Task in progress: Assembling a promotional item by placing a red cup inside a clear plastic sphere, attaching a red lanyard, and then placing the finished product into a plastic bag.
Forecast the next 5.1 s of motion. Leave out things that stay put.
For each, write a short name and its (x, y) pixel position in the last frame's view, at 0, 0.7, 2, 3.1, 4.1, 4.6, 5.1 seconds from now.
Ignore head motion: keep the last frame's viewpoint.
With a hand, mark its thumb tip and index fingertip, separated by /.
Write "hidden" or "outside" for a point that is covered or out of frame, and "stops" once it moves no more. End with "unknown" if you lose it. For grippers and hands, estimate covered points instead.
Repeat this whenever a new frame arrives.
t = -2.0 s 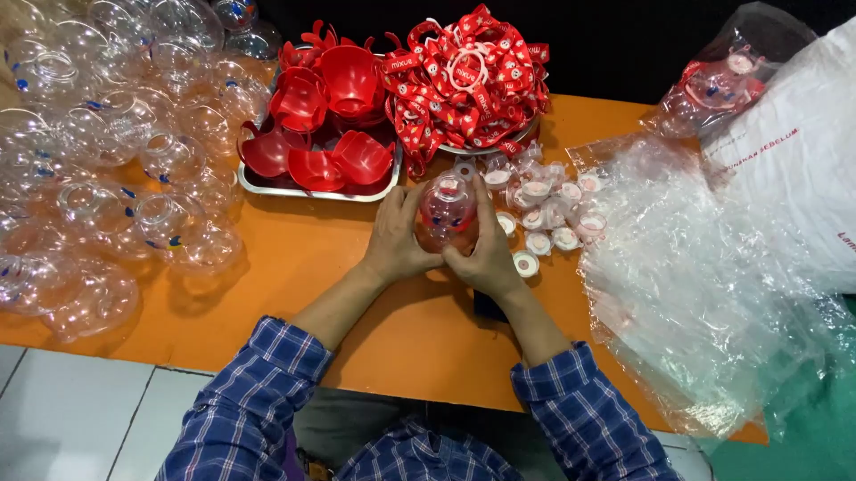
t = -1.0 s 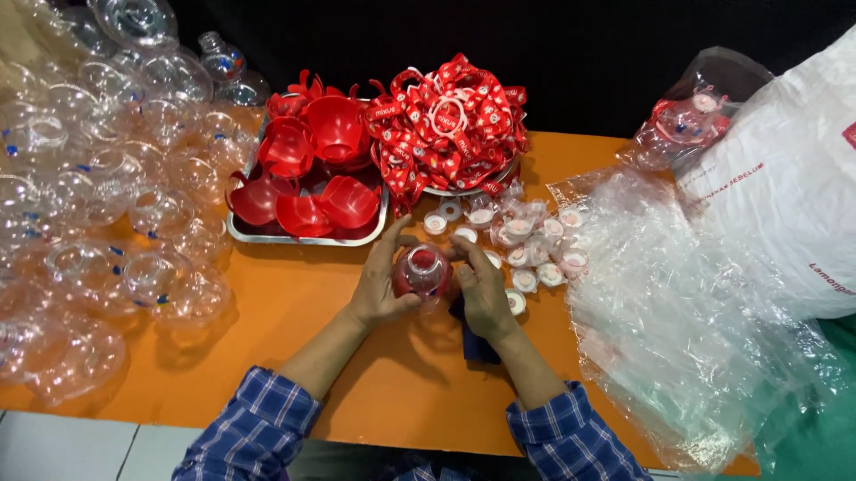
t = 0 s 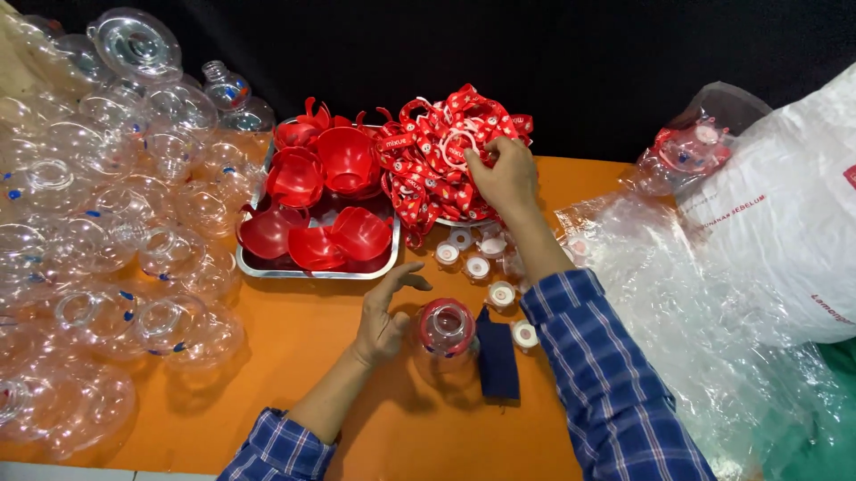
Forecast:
red lanyard with pink ring: (465, 154) hidden (462, 281) (425, 249) (453, 383) (457, 365) (461, 362)
left hand: (403, 323)/(422, 263) (419, 300)/(422, 274) (432, 238)/(441, 250) (263, 262)/(263, 232) (439, 366)/(437, 384) (444, 314)/(438, 335) (440, 296)/(442, 311)

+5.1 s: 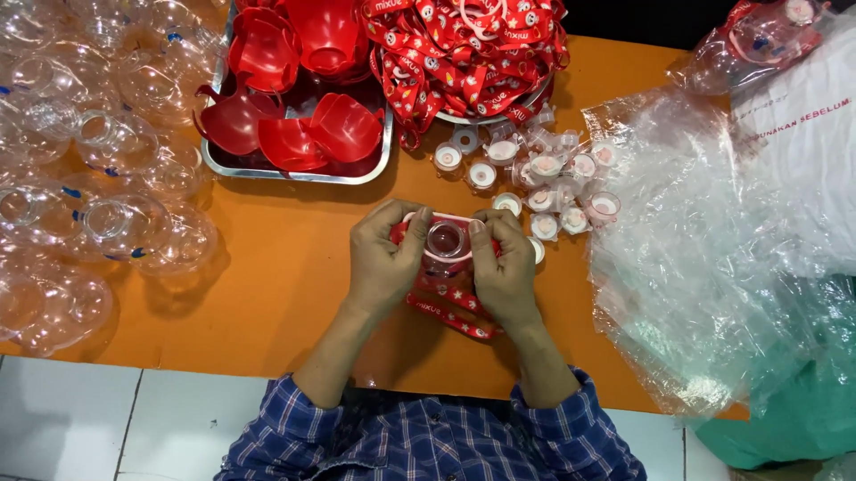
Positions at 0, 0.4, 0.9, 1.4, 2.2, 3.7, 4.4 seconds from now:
red lanyard with pink ring: (448, 283) (445, 288) (443, 290) (439, 296) (445, 295) (437, 282) (432, 261)
left hand: (427, 208)/(430, 226) (409, 219)/(409, 245) (409, 222)/(404, 251) (406, 231)/(399, 253) (410, 220)/(401, 250) (389, 220)/(388, 231) (339, 232)/(339, 207)
right hand: (475, 223)/(475, 256) (477, 224)/(469, 253) (473, 236)/(473, 269) (475, 236)/(476, 257) (476, 225)/(476, 255) (486, 245)/(489, 264) (529, 240)/(532, 260)

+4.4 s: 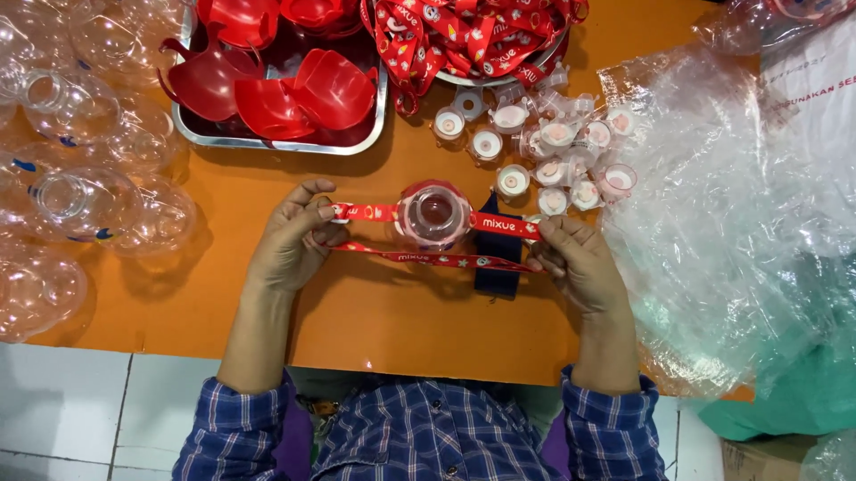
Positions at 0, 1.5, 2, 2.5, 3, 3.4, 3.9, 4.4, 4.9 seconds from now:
clear round bottle with red cup: (433, 218) (433, 218) (428, 218) (433, 222) (427, 208) (429, 211) (435, 220) (450, 222) (455, 225)
red lanyard with pink ring: (433, 243) (435, 253) (457, 265) (474, 261) (455, 260) (465, 261) (466, 261) (453, 271) (457, 276)
white crown-shaped cap: (540, 231) (540, 231) (540, 231) (540, 232) (536, 231) (553, 220) (538, 229) (489, 209) (460, 214)
left hand: (331, 211)/(331, 183) (351, 241)/(341, 200) (438, 255)/(427, 169) (445, 256)/(436, 177) (443, 226)/(429, 175) (454, 237)/(431, 175) (458, 250)/(436, 181) (460, 255)/(443, 185) (462, 253)/(443, 186)
right hand: (540, 221)/(542, 243) (507, 259)/(526, 236) (478, 259)/(485, 223) (528, 252)/(541, 214) (520, 241)/(545, 214) (545, 238)/(560, 211) (525, 250)/(542, 209) (475, 240)/(489, 186) (456, 239)/(433, 187)

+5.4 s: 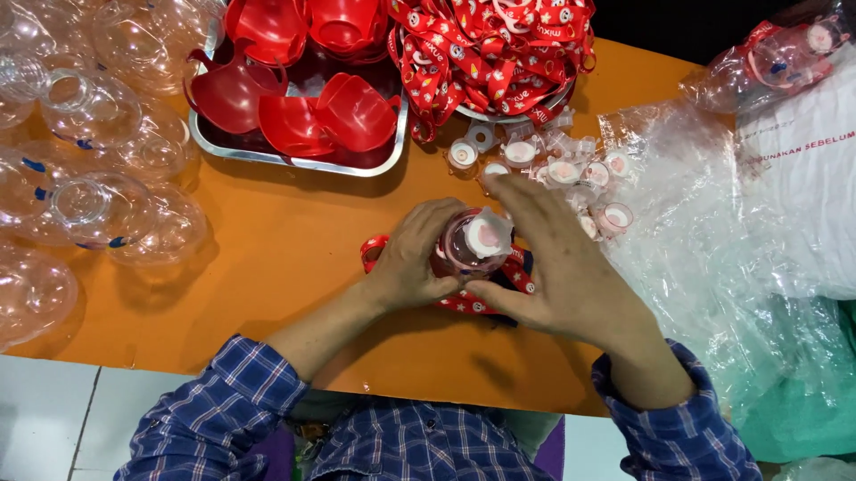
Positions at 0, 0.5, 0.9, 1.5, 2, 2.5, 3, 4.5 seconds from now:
clear round bottle with red cup: (467, 247) (466, 245) (469, 246) (470, 244) (469, 246) (469, 246) (469, 247) (447, 285)
red lanyard with pink ring: (467, 297) (467, 297) (467, 297) (467, 297) (467, 297) (467, 297) (467, 297) (452, 278)
white crown-shaped cap: (488, 234) (488, 235) (490, 237) (494, 240) (488, 238) (490, 238) (486, 237) (462, 209)
left hand: (471, 271)/(469, 212) (480, 280)/(473, 212) (477, 284)/(468, 212) (483, 273)/(475, 213) (483, 276)/(470, 212) (486, 278)/(467, 212) (477, 287)/(466, 210) (434, 189)/(429, 192)
right hand: (467, 287)/(488, 183) (468, 278)/(484, 171) (463, 279)/(492, 166) (461, 254)/(485, 174) (457, 259)/(493, 172) (474, 255)/(493, 177) (472, 280)/(519, 174) (475, 328)/(483, 206)

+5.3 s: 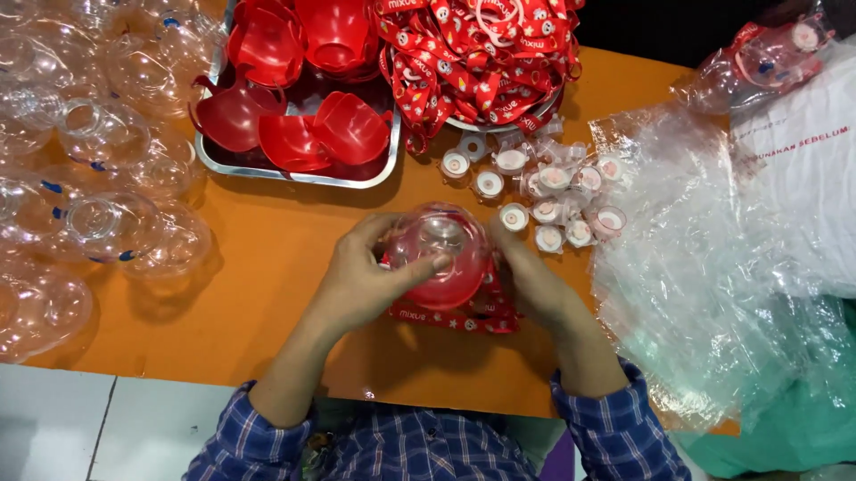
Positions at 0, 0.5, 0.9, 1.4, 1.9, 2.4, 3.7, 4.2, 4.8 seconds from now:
clear round bottle with red cup: (437, 257) (447, 230) stops
red lanyard with pink ring: (452, 310) (445, 297) (440, 292) (437, 280) (439, 270) (435, 283) (437, 283) (432, 278) (432, 278)
left hand: (449, 269)/(425, 224) (442, 199)/(420, 207) (391, 220)/(409, 189) (383, 228)/(404, 196) (451, 295)/(423, 162) (440, 283)/(425, 169) (394, 284)/(373, 248) (551, 367)/(556, 353) (625, 371)/(624, 355)
right hand: (485, 220)/(446, 247) (493, 225)/(484, 256) (497, 231)/(492, 245) (493, 237)/(494, 242) (440, 297)/(482, 177) (422, 289)/(466, 177) (512, 302)/(537, 263) (618, 313)/(649, 294) (813, 371)/outside

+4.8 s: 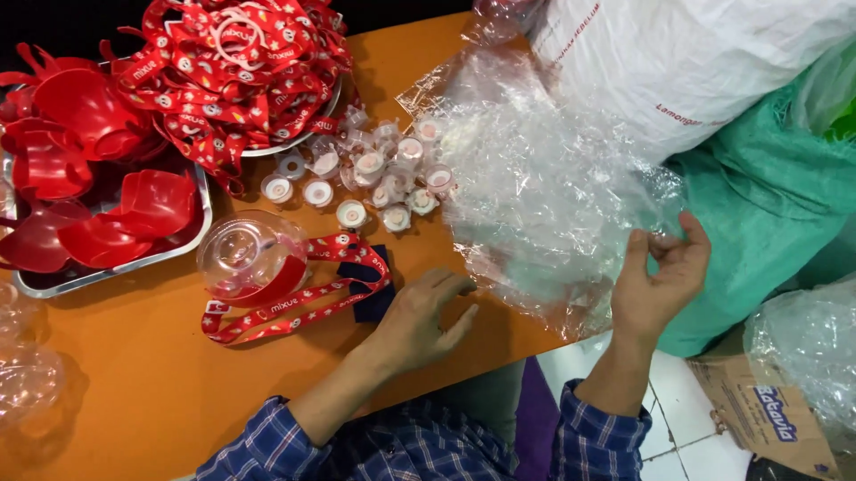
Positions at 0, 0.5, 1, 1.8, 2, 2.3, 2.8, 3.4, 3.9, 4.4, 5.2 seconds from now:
clear plastic bag: (575, 240) (505, 263) (409, 289) (325, 345) (318, 368) (283, 343) (256, 348) (255, 352) (286, 336) (308, 324) (326, 327)
left hand: (475, 309)/(472, 294) (418, 260)/(407, 226) (312, 336)/(337, 297) (238, 398)/(238, 373) (192, 396)/(224, 396) (149, 393)/(189, 381) (109, 374)/(147, 383) (131, 392)/(134, 376) (190, 385)/(152, 328) (219, 387)/(232, 372) (259, 353)/(261, 308)
right hand: (642, 233)/(682, 218) (565, 329)/(574, 310) (526, 268)/(545, 220) (418, 282)/(404, 281) (409, 264)/(394, 270) (376, 360)/(344, 331) (352, 361)/(337, 349) (363, 339)/(354, 306) (399, 259)/(387, 219) (404, 269)/(412, 226) (406, 238)/(417, 236)

